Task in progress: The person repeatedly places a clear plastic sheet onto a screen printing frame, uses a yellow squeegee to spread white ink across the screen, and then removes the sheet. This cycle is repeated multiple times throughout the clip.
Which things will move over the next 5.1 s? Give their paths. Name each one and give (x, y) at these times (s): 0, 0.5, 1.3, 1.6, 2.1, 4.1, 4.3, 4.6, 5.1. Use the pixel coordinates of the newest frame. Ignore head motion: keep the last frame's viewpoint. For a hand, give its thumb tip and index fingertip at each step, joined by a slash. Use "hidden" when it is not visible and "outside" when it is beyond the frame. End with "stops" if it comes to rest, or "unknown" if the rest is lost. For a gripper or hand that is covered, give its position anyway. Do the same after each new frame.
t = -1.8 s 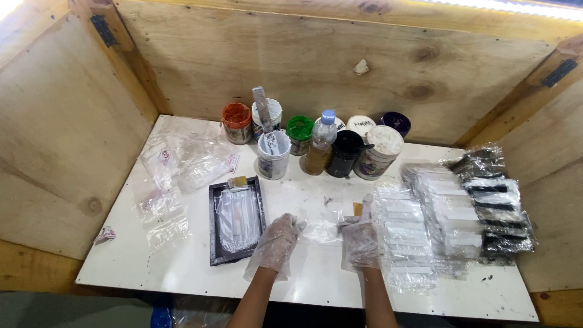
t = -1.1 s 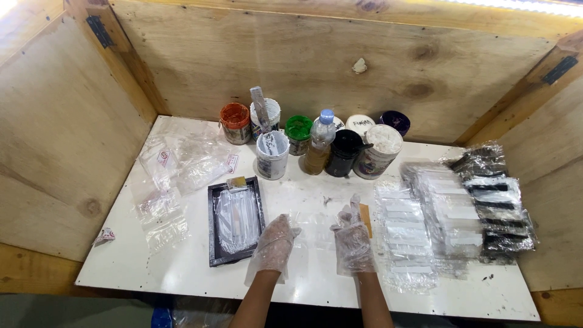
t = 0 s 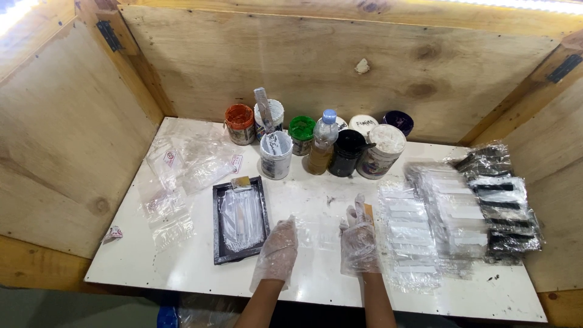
black screen printing frame: (241, 220) (243, 217) (267, 225) (317, 233) (334, 234) stops
small yellow squeegee: (241, 183) (241, 183) (241, 183) (241, 183) (241, 183) (334, 228) (336, 245) (341, 247) (338, 220)
left hand: (286, 239)/(289, 223) (247, 214)/(223, 196) (245, 227)/(247, 234) (298, 222)/(296, 235) (316, 246)/(311, 231) (322, 232)/(320, 232) (322, 231)/(319, 231) (321, 237)/(318, 237) (323, 232)/(313, 229)
right hand: (358, 209)/(358, 198) (353, 218)/(382, 195) (376, 213)/(393, 201) (386, 205)/(389, 215) (375, 211)/(401, 202) (339, 215)/(346, 229) (333, 235)/(341, 257) (357, 249)/(355, 254) (349, 237)/(339, 215)

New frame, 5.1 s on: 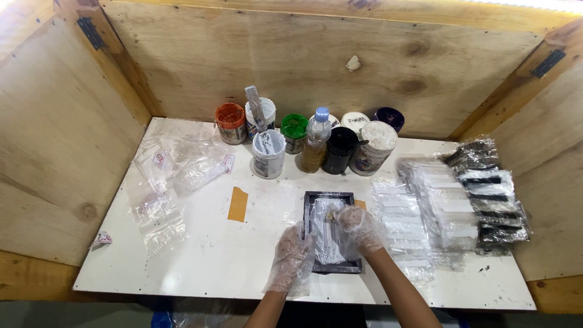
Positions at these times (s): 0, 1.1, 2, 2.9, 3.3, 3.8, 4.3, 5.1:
small yellow squeegee: (331, 217) (326, 228) (332, 220) (328, 206) (327, 235) (332, 245) (334, 253) (339, 258)
right hand: (342, 233)/(331, 211) (337, 233)/(334, 232) (341, 240)/(332, 211) (336, 238)/(325, 224) (336, 237)/(329, 232) (342, 256)/(338, 244) (363, 260)/(330, 240) (357, 254)/(339, 250)

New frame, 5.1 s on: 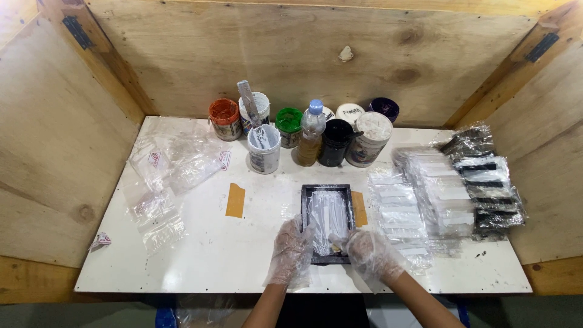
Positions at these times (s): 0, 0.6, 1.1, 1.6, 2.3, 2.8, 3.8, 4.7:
small yellow squeegee: (336, 247) (325, 213) (332, 250) (330, 189) stops
left hand: (313, 219)/(309, 224) (316, 224)/(310, 226) (314, 224)/(302, 221) (314, 222)/(310, 228) (317, 228)/(307, 222) (309, 214)/(293, 216) (345, 243)/(344, 242) (348, 248)/(347, 253)
right hand: (355, 243)/(337, 240) (349, 229)/(322, 202) (358, 243)/(355, 244) (332, 190)/(325, 185) (344, 177)/(345, 157) (338, 179)/(364, 160) (354, 201)/(381, 200) (391, 213)/(399, 182)

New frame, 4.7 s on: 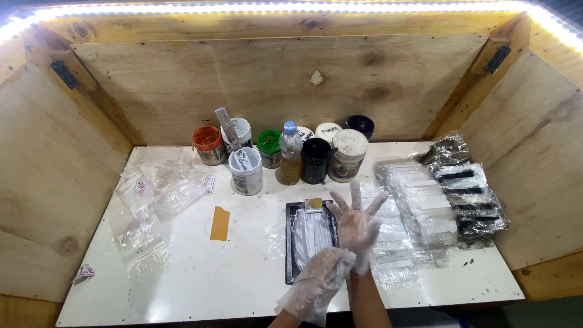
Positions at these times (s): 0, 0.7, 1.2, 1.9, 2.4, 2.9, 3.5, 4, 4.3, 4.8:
black screen printing frame: (312, 241) (312, 241) (312, 241) (312, 241) (312, 241) (314, 239) (360, 222) (325, 230) (307, 236) (305, 238)
left hand: (343, 262)/(342, 266) (353, 248)/(341, 261) (350, 248)/(344, 261) (299, 214)/(266, 193) (272, 235)/(255, 200) (253, 237)/(250, 221) (253, 221)/(268, 224) (269, 238)/(258, 221) (267, 233)/(260, 222) (276, 241)/(265, 225)
right hand: (378, 221)/(384, 191) (395, 221)/(374, 186) (378, 211)/(363, 188) (288, 257)/(290, 262) (290, 272)/(291, 278) (336, 244)/(346, 239) (385, 232)/(388, 240) (354, 237)/(352, 243) (334, 253)/(334, 237) (330, 263)/(331, 242)

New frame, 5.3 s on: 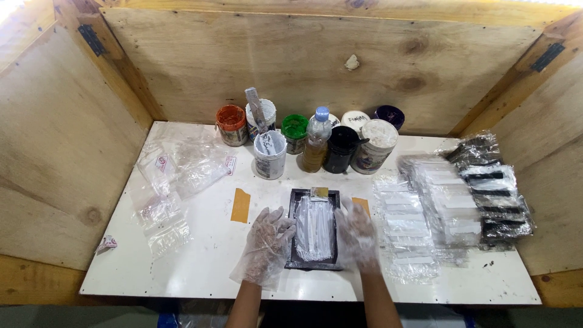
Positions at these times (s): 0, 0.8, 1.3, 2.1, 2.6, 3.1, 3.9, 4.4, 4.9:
black screen printing frame: (314, 229) (316, 230) (315, 229) (315, 230) (316, 228) (315, 231) (314, 235) (315, 231) (335, 226)
small yellow squeegee: (320, 193) (315, 218) (315, 249) (308, 242) (314, 225) (304, 198) stops
left hand: (271, 217)/(271, 209) (270, 221)/(270, 211) (288, 227)/(283, 217) (297, 233)/(294, 229) (297, 232)/(294, 227) (299, 231)/(296, 223) (274, 229)/(267, 215) (270, 228)/(265, 214) (276, 232)/(266, 213)
right hand: (345, 228)/(337, 206) (327, 220)/(323, 221) (331, 243)/(314, 243) (332, 243)/(324, 244) (329, 221)/(330, 219) (314, 203)/(314, 193) (329, 249)/(341, 248) (337, 243)/(342, 244) (358, 241)/(357, 245)

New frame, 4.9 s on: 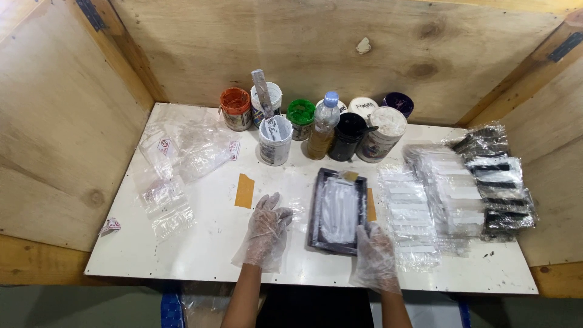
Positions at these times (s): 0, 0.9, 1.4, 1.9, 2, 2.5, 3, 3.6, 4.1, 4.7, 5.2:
black screen printing frame: (338, 211) (317, 215) (302, 216) stops
small yellow squeegee: (348, 177) (348, 177) (348, 177) (348, 177) (348, 177) (297, 196) (295, 235) (297, 219) (296, 234) (293, 233) (295, 180)
left hand: (279, 216)/(268, 197) (284, 209)/(285, 205) stops
right hand: (361, 226)/(359, 230) (341, 226)/(339, 231) (322, 228)/(327, 228) (322, 211)/(326, 197) (316, 189)/(319, 177) (310, 205)/(305, 195) (312, 245)/(307, 242) (293, 220)/(300, 222) (312, 234)/(307, 234) (322, 245)/(306, 228) (302, 179)/(302, 175)

